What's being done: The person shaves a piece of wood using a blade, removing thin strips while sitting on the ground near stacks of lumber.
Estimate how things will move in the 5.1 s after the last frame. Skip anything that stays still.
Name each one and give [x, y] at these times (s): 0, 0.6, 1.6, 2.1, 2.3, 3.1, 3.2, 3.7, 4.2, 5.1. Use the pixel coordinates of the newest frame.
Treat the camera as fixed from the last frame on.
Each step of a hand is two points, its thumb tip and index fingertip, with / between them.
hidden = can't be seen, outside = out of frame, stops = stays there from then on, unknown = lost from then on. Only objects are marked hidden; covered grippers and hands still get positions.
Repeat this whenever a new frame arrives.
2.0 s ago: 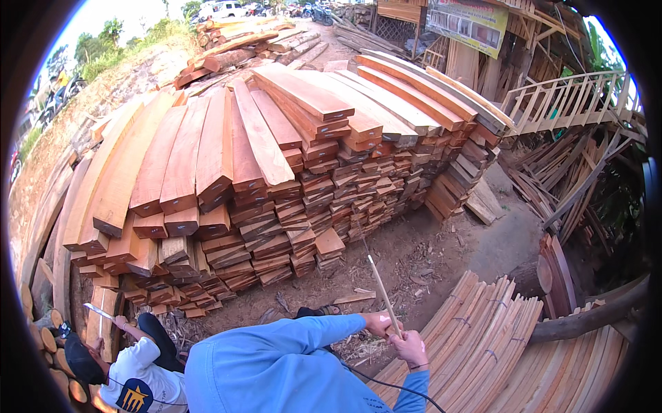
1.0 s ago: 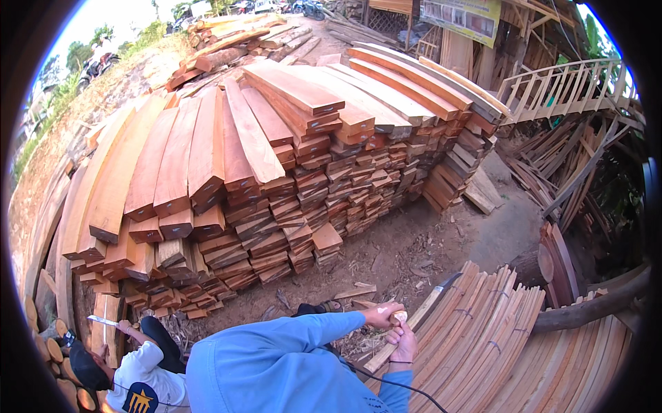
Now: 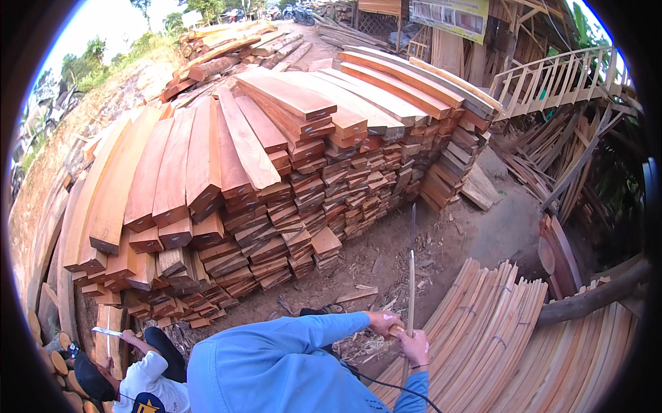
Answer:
long-handled blade: [412, 283] [401, 293] [422, 311] [417, 308] [419, 314] [405, 312] [408, 313] [418, 312] [400, 296] [393, 274]
piece of brown wood: [396, 331] [387, 339] [391, 342] [389, 344] [389, 343] [383, 348] [385, 348] [390, 342] hidden hidden
left hand: [387, 338]/[400, 332] [377, 341]/[387, 341] [385, 350]/[395, 341] [383, 351]/[394, 342] [383, 348]/[391, 340] [378, 350]/[384, 343] [380, 351]/[387, 343] [385, 346]/[394, 338] [386, 335]/[384, 329] [377, 318]/[380, 311]
right hand: [400, 334]/[399, 341] [388, 340]/[386, 348] [396, 346]/[392, 354] [394, 344]/[390, 352] [392, 341]/[388, 349] [387, 344]/[382, 350] [388, 344]/[384, 350] [394, 339]/[389, 346] [371, 312]/[369, 322] [353, 305]/[354, 316]

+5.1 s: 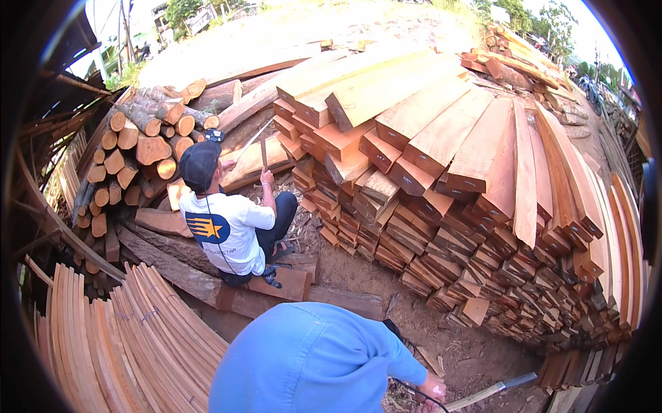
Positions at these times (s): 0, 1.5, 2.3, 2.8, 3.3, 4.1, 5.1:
long-handled blade: [478, 396] outside outside outside [369, 412] [365, 405] [386, 388]
piece of brown wood: hidden [415, 412] [423, 409] [417, 404] [411, 399] [416, 396] [410, 398]
left hand: [423, 401]/[432, 399] outside [422, 412]/[432, 410] unknown
right hand: [433, 377]/[422, 383] outside outside outside outside [358, 388]/[357, 387] [371, 372]/[368, 371]

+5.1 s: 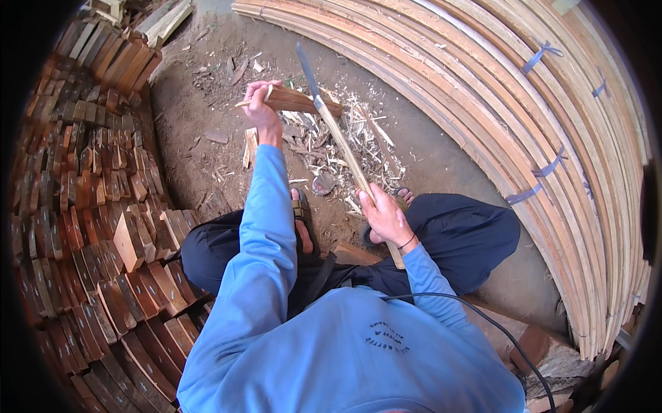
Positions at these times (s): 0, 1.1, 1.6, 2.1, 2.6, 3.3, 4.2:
long-handled blade: [341, 145] [341, 152] [328, 163] [337, 140] [333, 165] [337, 161] [338, 161]
piece of brown wood: [298, 101] [302, 105] [289, 116] [294, 111] stops
left hand: [262, 87]/[267, 84] [258, 91]/[265, 89] [240, 114]/[248, 112] [251, 105]/[262, 105] stops
right hand: [362, 195]/[367, 197] [360, 200]/[364, 201] [348, 209]/[355, 209] [352, 201]/[360, 200] [350, 208]/[357, 210] [355, 208]/[364, 207] [357, 212]/[364, 209]

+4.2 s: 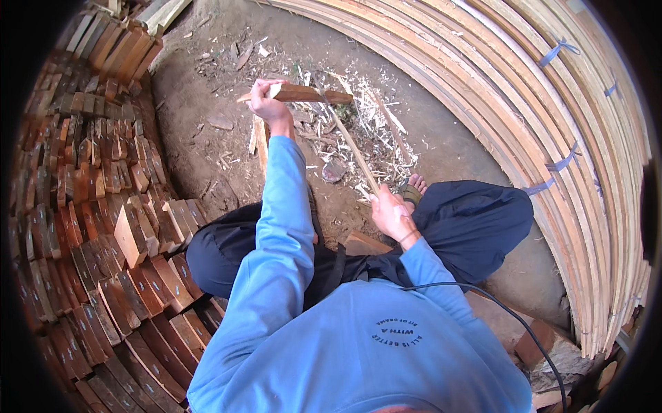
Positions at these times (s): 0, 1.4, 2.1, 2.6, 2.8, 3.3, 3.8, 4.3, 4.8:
long-handled blade: [352, 147] [355, 131] [352, 147] [351, 125] [354, 138] [352, 146] [355, 122] [351, 145] [353, 137]
right hand: [372, 199]/[378, 197] [368, 187]/[375, 184] [370, 192]/[377, 191] [371, 186]/[377, 186] [372, 186]/[379, 186] [371, 192]/[378, 191] [370, 185]/[377, 187] [369, 190]/[379, 194] [372, 189]/[376, 195]

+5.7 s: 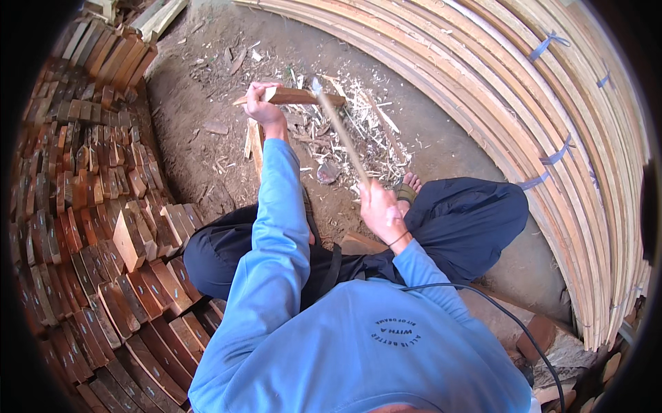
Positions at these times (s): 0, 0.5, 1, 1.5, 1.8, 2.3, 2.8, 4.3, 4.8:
long-handled blade: [342, 135] [345, 126] [342, 147] [340, 131] [340, 129] [343, 134] [340, 149] [344, 147] [349, 133]

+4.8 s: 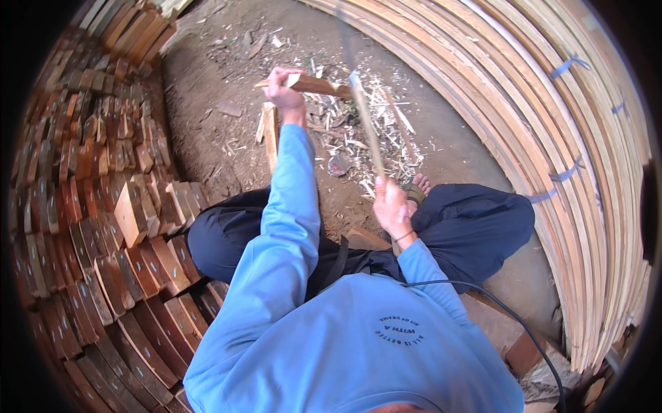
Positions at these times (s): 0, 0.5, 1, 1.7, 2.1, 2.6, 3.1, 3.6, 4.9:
long-handled blade: [368, 126] [356, 129] [359, 138] [370, 116] [360, 139] [367, 110] [364, 130] [361, 139] [366, 121]

